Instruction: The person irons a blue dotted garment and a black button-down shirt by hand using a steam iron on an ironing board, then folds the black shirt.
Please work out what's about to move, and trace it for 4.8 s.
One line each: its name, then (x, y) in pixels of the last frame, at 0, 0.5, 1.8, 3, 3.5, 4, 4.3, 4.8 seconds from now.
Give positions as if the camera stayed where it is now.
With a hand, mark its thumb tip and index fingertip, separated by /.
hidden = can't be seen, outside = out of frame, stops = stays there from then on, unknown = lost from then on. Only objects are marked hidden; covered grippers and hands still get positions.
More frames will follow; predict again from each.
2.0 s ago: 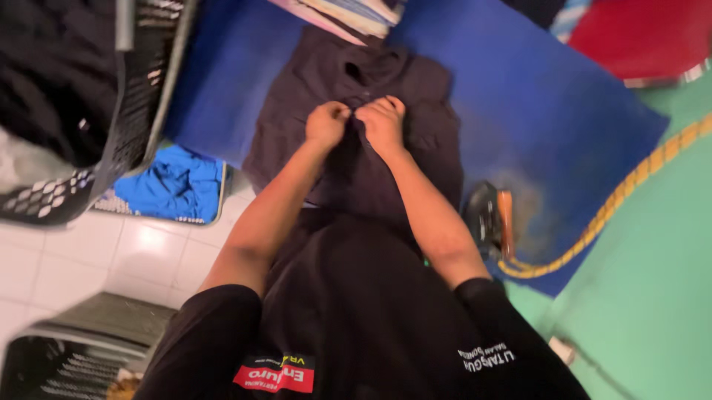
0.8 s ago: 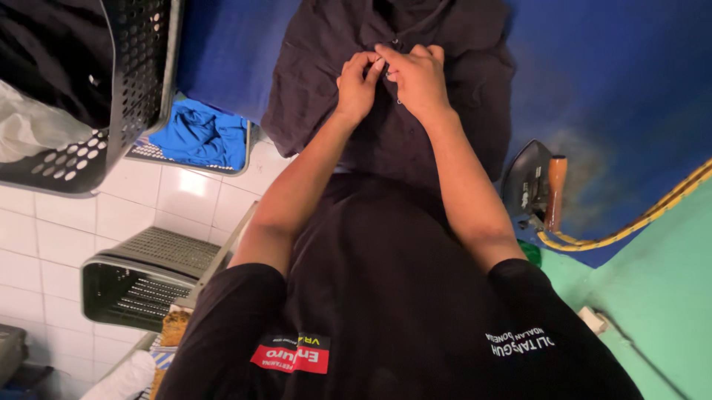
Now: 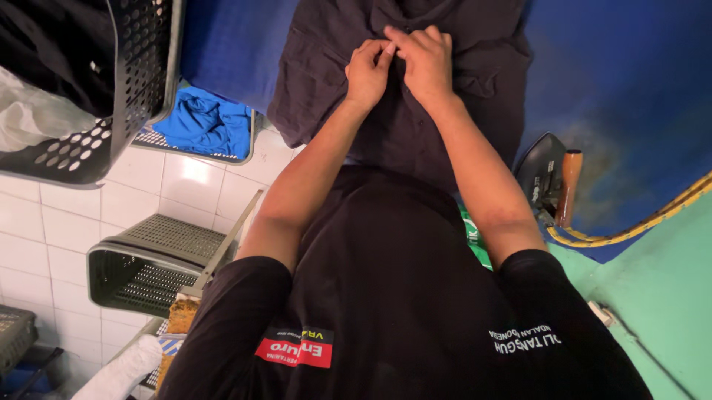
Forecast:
black button-down shirt: (398, 72) (399, 73) (405, 86) (407, 76) (403, 82) (406, 85) (410, 86) (399, 91)
left hand: (393, 47)/(392, 47) (390, 44)/(392, 45) (390, 43)/(399, 43) (358, 123)/(360, 98) (345, 133)/(353, 102) (345, 117)/(348, 104) (355, 125)/(350, 98) (355, 131)/(352, 119)
right hand: (403, 49)/(391, 27) (404, 53)/(394, 39) (408, 50)/(408, 44) (461, 103)/(458, 94) (419, 126)/(414, 116) (415, 122)/(416, 125) (413, 129)/(414, 127) (399, 130)/(398, 129)

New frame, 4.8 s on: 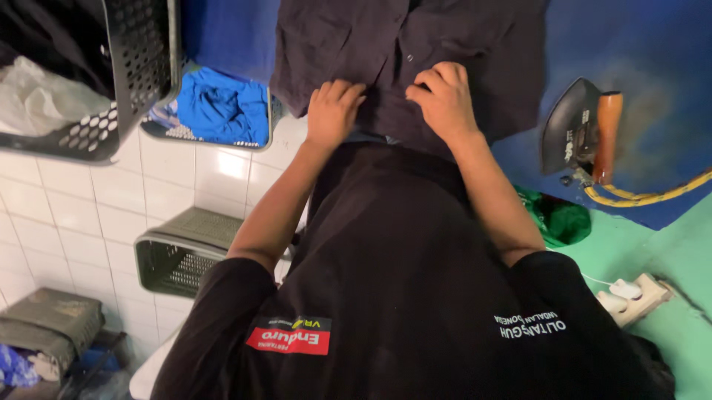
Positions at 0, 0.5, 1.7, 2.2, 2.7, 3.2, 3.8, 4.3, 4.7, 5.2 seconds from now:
left hand: (366, 102)/(363, 89) (359, 91)/(357, 87) (368, 100)/(366, 93) (362, 94)/(363, 84) (373, 95)/(367, 90) (371, 102)/(365, 94) (386, 97)/(378, 92) (384, 95)/(382, 89) stops
right hand: (412, 95)/(411, 94) (405, 99)/(406, 99) (411, 96)/(407, 97) (410, 93)/(406, 94) (408, 89)/(408, 89) (403, 92)/(395, 87) (401, 89)/(405, 95) (391, 90)/(379, 60) (390, 92)/(379, 72) (386, 93)/(379, 75)

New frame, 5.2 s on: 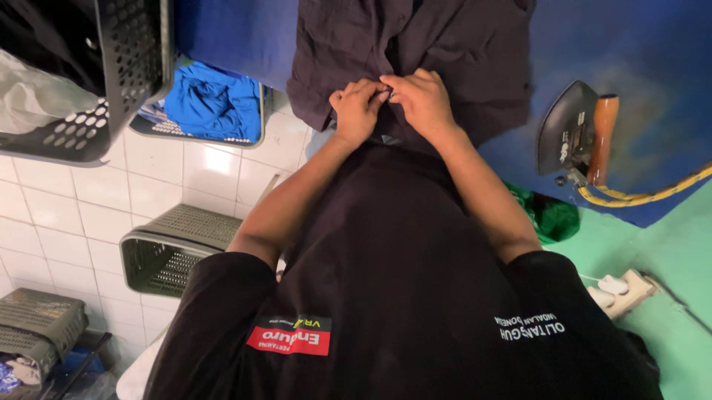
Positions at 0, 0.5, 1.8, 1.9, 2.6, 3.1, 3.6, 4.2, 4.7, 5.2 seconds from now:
black button-down shirt: (409, 53) (414, 45) (421, 41) (423, 39) (423, 34) (407, 27) (420, 27) (406, 17) (423, 20) (437, 14)
left hand: (384, 95)/(385, 90) (379, 91)/(383, 94) (374, 109)/(384, 93) (374, 110)/(385, 94) (374, 127)/(396, 104) (336, 80)/(317, 54) (308, 26)/(304, 16) (380, 99)/(378, 93) (384, 78)/(379, 61) (379, 83)/(386, 64)
right hand: (391, 96)/(384, 77) (394, 97)/(392, 91) (395, 104)/(395, 98) (397, 104)/(396, 97) (462, 81)/(471, 52) (478, 111)/(476, 82) (540, 73)/(545, 67) (409, 104)/(406, 97) (417, 85)/(413, 76) (425, 81)/(429, 75)

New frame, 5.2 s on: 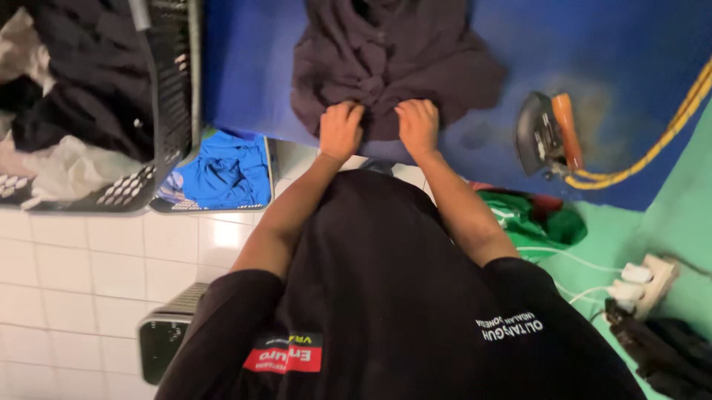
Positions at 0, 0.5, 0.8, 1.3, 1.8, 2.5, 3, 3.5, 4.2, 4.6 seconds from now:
black button-down shirt: (392, 61) (390, 68) (396, 72) (399, 57) (398, 66) (395, 74) (400, 74) (396, 82) (389, 84) (394, 90)
left hand: (360, 124)/(361, 108) (366, 118)/(354, 118) (371, 121)/(370, 114) (375, 129)/(369, 125) (384, 140)/(376, 139) (377, 143)/(367, 138) (368, 131)/(361, 128) (368, 137)/(364, 134) (370, 139)/(368, 140) (372, 145)/(372, 143)
right hand: (397, 113)/(399, 107) (405, 114)/(406, 110) (412, 122)/(411, 119) (408, 127)/(413, 126) (406, 126)/(406, 126) (411, 116)/(410, 114) (409, 120)/(406, 116) (404, 144)/(401, 141) (379, 148)/(376, 142) (381, 150)/(376, 132)

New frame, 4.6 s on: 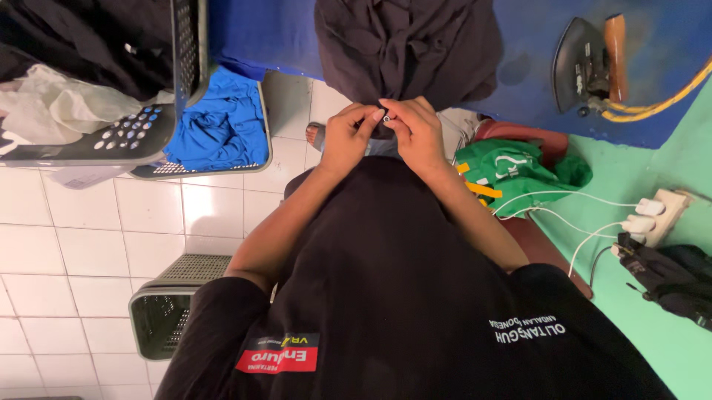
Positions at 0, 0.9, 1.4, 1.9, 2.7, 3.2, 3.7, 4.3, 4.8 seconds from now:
black button-down shirt: (406, 44) (397, 26) (392, 27) (403, 28) (408, 33) (404, 25) (407, 32) (409, 37) (414, 34)
left hand: (379, 114)/(379, 111) (373, 122)/(375, 116) (382, 128)/(388, 116) (389, 128)/(386, 114) (380, 117)/(375, 117) (377, 120)/(376, 116) (373, 119)/(374, 115) (364, 114)/(366, 111) (382, 124)/(374, 91)
right hand: (390, 121)/(385, 101) (384, 127)/(376, 114) (396, 126)/(391, 107) (396, 123)/(390, 109) (389, 125)/(385, 114) (392, 120)/(382, 114) (386, 119)/(383, 115) (385, 120)/(384, 112) (388, 109)/(387, 102)

